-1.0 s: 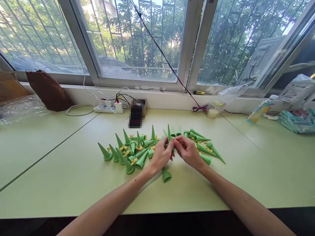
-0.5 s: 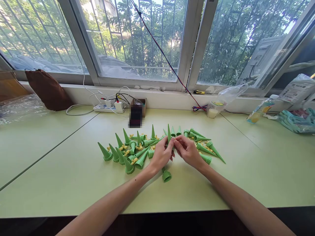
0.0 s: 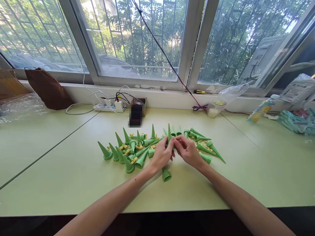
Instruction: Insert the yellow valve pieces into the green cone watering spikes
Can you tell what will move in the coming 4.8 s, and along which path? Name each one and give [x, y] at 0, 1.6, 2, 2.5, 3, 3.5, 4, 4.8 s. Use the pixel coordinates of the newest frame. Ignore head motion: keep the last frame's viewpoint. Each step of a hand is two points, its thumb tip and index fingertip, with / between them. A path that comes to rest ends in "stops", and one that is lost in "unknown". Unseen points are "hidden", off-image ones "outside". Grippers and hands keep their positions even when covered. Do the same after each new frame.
right hand: [174, 141]/[174, 145] [174, 142]/[174, 146] [174, 142]/[174, 147] [174, 142]/[174, 147] [174, 142]/[174, 147] [174, 142]/[174, 148] [175, 142]/[177, 148] [176, 141]/[180, 150]

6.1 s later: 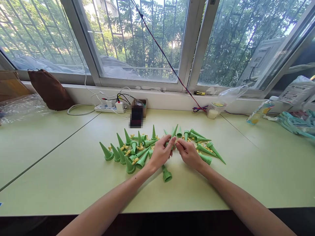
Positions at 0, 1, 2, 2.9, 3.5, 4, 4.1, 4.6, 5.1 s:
left hand: [176, 138]/[172, 146] [173, 135]/[174, 141] stops
right hand: [176, 143]/[180, 152] [174, 144]/[175, 148] [178, 139]/[181, 147] [178, 139]/[180, 146] stops

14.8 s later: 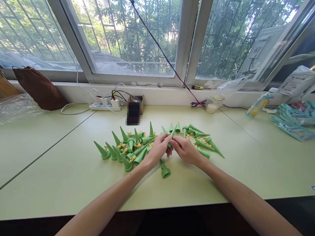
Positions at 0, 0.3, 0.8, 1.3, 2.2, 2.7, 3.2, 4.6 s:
left hand: [173, 136]/[172, 143] [174, 136]/[172, 143] [173, 137]/[172, 143] [173, 137]/[172, 145] [173, 135]/[171, 141] [173, 136]/[174, 139] [170, 133]/[170, 140] [173, 135]/[173, 135]
right hand: [171, 141]/[173, 150] [171, 141]/[173, 150] [170, 142]/[172, 150] [170, 143]/[173, 152] [173, 141]/[179, 148] [173, 137]/[176, 147] [170, 142]/[175, 149] [172, 141]/[173, 144]

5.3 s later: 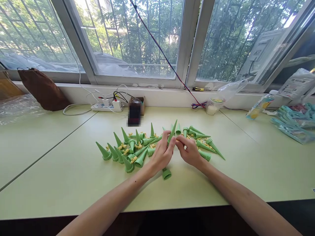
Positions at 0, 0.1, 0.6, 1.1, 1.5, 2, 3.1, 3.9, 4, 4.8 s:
green cone watering spike: [172, 132] [172, 133] [172, 133] [173, 132] [173, 132] [173, 132] [176, 134] [175, 137] stops
right hand: [176, 141]/[180, 149] [176, 140]/[180, 149] [175, 140]/[180, 149] [176, 140]/[180, 149] [176, 140]/[180, 149] [176, 141]/[181, 149] [178, 138]/[181, 149] stops

